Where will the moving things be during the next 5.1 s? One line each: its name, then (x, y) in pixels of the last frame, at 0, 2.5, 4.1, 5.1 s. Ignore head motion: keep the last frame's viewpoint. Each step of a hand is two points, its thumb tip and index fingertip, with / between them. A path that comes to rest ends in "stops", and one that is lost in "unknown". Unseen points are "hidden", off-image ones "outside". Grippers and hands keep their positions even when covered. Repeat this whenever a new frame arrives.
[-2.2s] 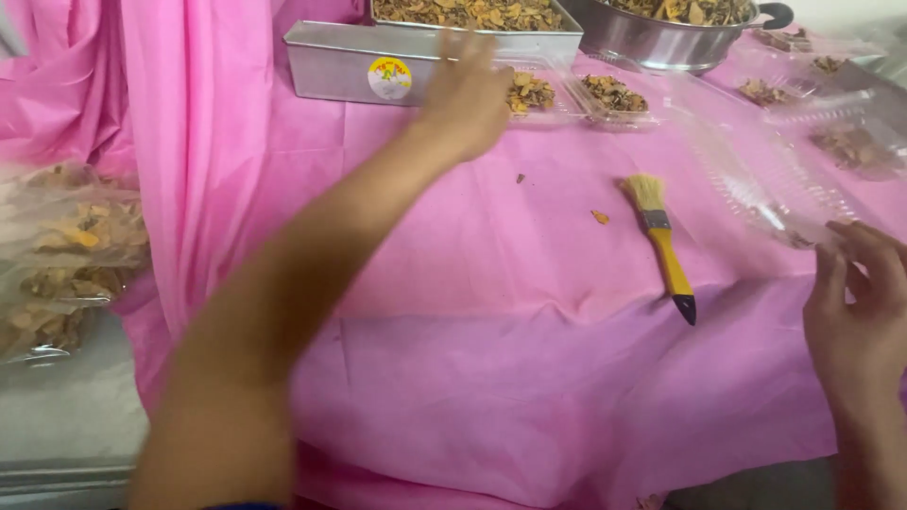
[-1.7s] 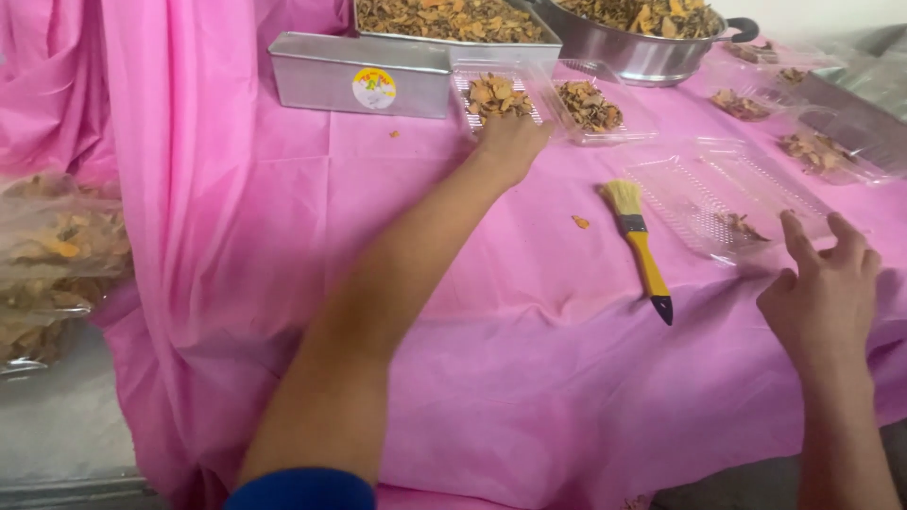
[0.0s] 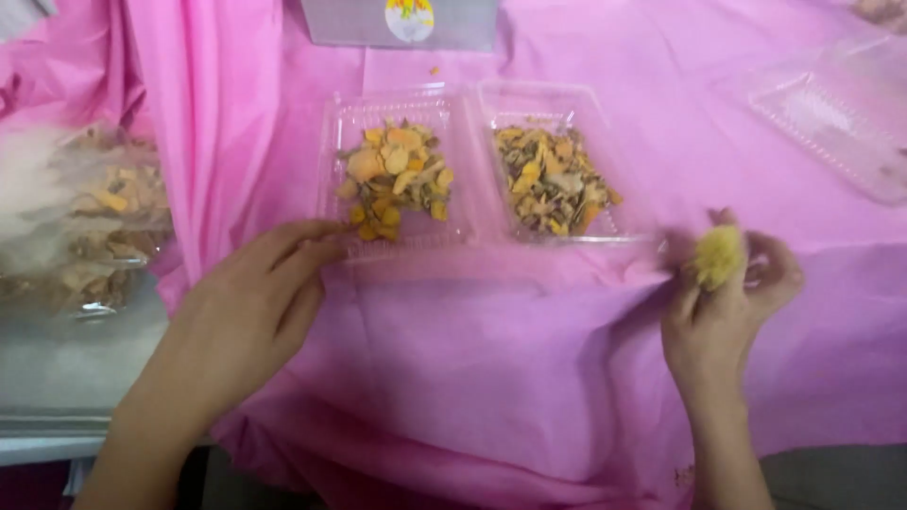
clear clamshell container full of dried slices: (475, 170) (453, 176) stops
yellow-handled paintbrush: (720, 261) hidden (881, 197) (801, 194)
brown dried slice: hidden hidden (592, 162) (628, 138)
left hand: (314, 283)/(344, 249) (509, 205)/(516, 201) (603, 133)/(597, 145) (616, 148)/(634, 119)
right hand: (700, 270)/(724, 212) outside outside/(894, 160) (824, 140)/(736, 154)

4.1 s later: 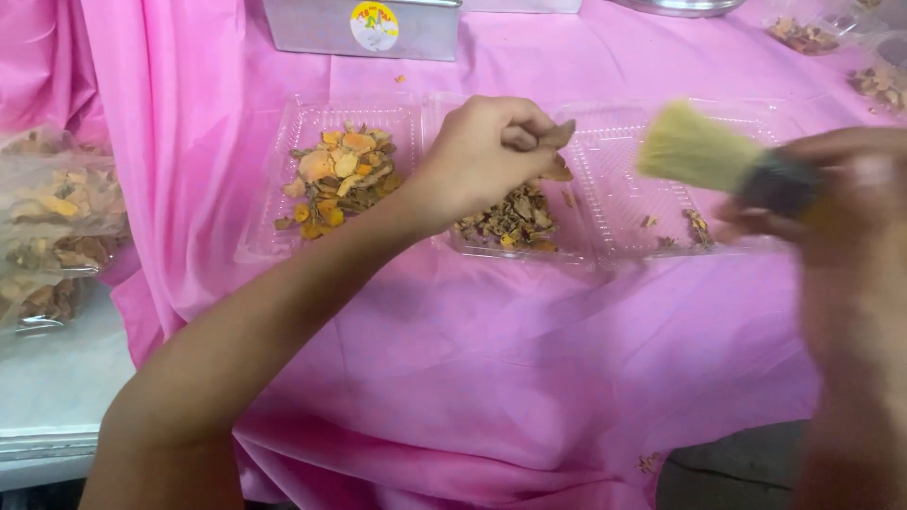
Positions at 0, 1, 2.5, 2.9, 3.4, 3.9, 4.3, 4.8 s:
yellow-handled paintbrush: (808, 195) (742, 193) (685, 208) (695, 193) (786, 179) (845, 187) (703, 212) (681, 208)
brown dried slice: (558, 167) (590, 145) hidden hidden (640, 186) stops
small dried slice: hidden hidden hidden (547, 157) (584, 147) (641, 215) stops
left hand: (568, 140)/(562, 151) (580, 154)/(595, 128) (542, 155)/(555, 144) (547, 159)/(556, 130) (587, 141)/(597, 114) (508, 160)/(503, 173) (458, 164)/(456, 172) (484, 136)/(516, 145)
right hand: (847, 178)/(816, 163) (758, 145)/(686, 158) (644, 194)/(642, 169) (647, 198)/(638, 173) (746, 175)/(739, 145) (837, 183)/(826, 153) (655, 206)/(696, 185) (657, 190)/(655, 175)

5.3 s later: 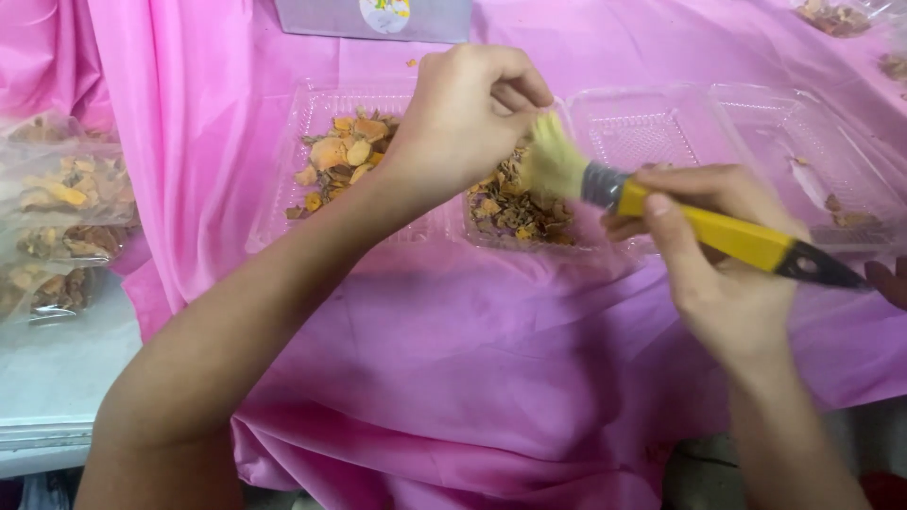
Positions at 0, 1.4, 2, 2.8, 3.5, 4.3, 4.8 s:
yellow-handled paintbrush: (673, 217) (885, 138) (843, 172) (727, 212) (798, 198) (720, 188) (684, 167)
long curved dried slice: hidden hidden hidden (551, 168) (667, 108) (658, 142) (658, 142)
small dried slice: hidden hidden hidden hidden hidden (525, 135) (531, 94)
left hand: (529, 118)/(549, 113) (660, 104)/(681, 83) (506, 193)/(504, 192) (558, 161)/(570, 156) (635, 117)/(647, 112) (531, 145)/(526, 141) (522, 121)/(537, 100)
right hand: (656, 195)/(654, 180) outside/(888, 191) outside/(865, 184) (728, 210)/(710, 201) (854, 207)/(814, 182) (725, 174)/(705, 158) (695, 157)/(663, 129)

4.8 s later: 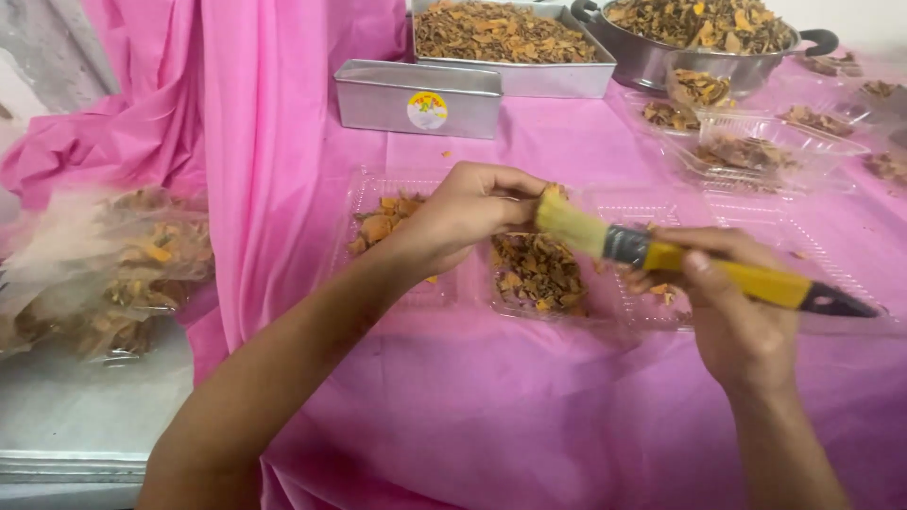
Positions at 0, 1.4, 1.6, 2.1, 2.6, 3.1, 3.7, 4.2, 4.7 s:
yellow-handled paintbrush: (687, 264) (735, 283) (703, 275) (723, 274) (876, 282) (740, 292) (717, 283) (701, 292) (867, 288)
long orange dried slice: hidden hidden hidden hidden hidden hidden (574, 205) (580, 230) hidden
left hand: (546, 215)/(559, 199) (514, 228)/(534, 239) (548, 227)/(563, 223) (584, 220)/(593, 220) (549, 207)/(557, 223) (518, 221)/(531, 230) (586, 202)/(586, 207) (600, 195)/(594, 205) (642, 214)/(647, 221)
right hand: (696, 256)/(668, 231) (759, 275)/(730, 263) (700, 263)/(680, 250) (740, 265)/(716, 251) outside (752, 287)/(730, 272) (724, 275)/(700, 258) (696, 281)/(680, 274) outside/(894, 277)

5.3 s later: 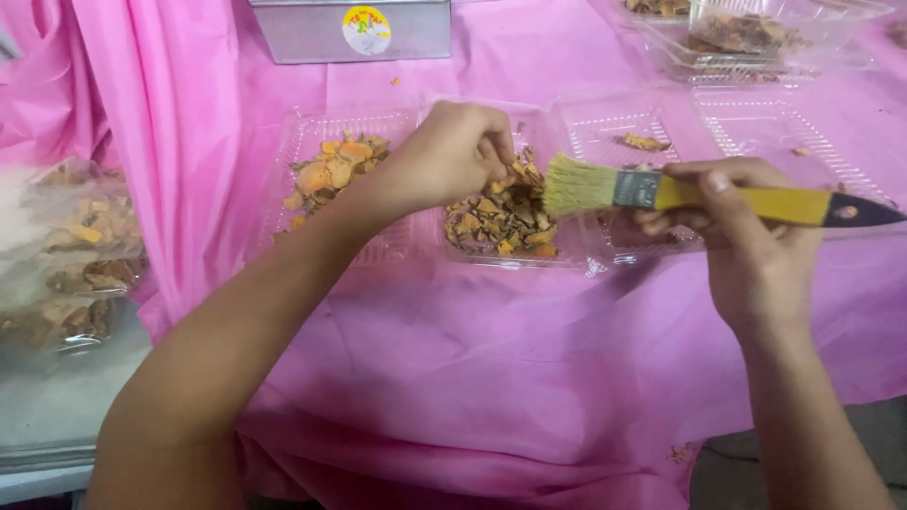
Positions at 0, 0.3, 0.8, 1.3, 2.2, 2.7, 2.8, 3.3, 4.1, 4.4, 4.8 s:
yellow-handled paintbrush: (701, 197) (682, 178) (703, 175) (708, 196) (777, 184) (676, 189) (646, 204) (660, 213) (733, 203) (659, 214) (693, 186)
orange dried slice: (502, 180) (518, 170) (548, 161) (565, 165) hidden hidden hidden hidden hidden hidden hidden
left hand: (480, 166)/(509, 169) (512, 162)/(522, 150) (535, 155)/(548, 138) (558, 150)/(568, 134) (457, 231)/(485, 213) (510, 167)/(509, 173) (508, 160)/(510, 165) (534, 154)/(538, 151) (459, 200)/(488, 197) (499, 172)/(522, 169) (529, 161)/(533, 147)
right hand: (706, 182)/(686, 180) (678, 173)/(652, 165) (732, 167)/(702, 173) (761, 173)/(731, 175) (846, 167)/(808, 169) (674, 185)/(647, 171) (657, 189)/(629, 179) (690, 192)/(659, 182) (770, 187)/(741, 192) (667, 198)/(640, 185) (700, 172)/(680, 158)

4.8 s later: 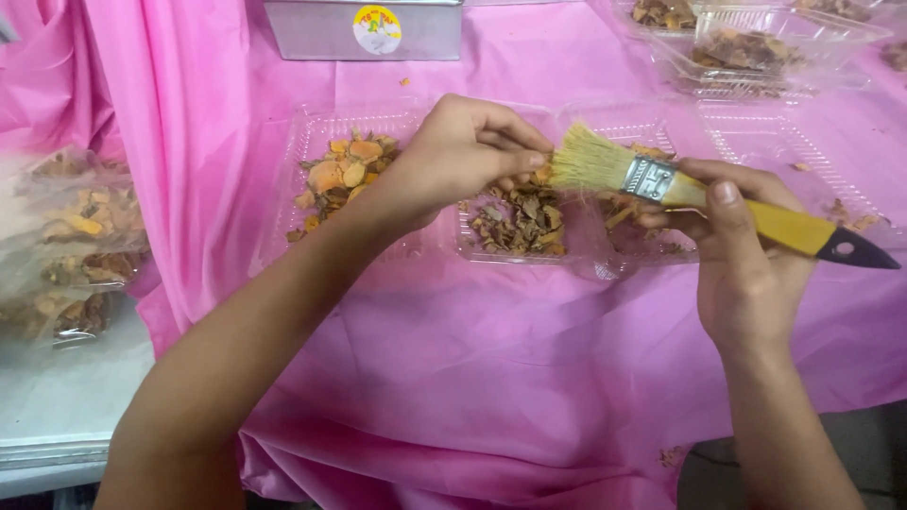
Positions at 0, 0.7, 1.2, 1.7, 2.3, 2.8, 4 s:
yellow-handled paintbrush: (709, 198) (822, 189) (760, 224) (692, 202) (792, 168) (817, 184) (756, 229)
orange dried slice: (540, 173) (635, 167) hidden hidden hidden hidden hidden
brown dried slice: hidden hidden hidden (533, 162) (594, 126) hidden hidden
left hand: (545, 167)/(549, 153) (614, 161)/(646, 137) (515, 195)/(517, 193) (527, 178)/(534, 167) (589, 133)/(596, 128) (521, 159)/(539, 173) (609, 153)/(603, 148)
right hand: (717, 185)/(695, 171) (870, 195)/(823, 174) (779, 205)/(748, 206) (686, 194)/(648, 180) (840, 161)/(810, 160) (873, 178)/(833, 172) (800, 219)/(759, 219)

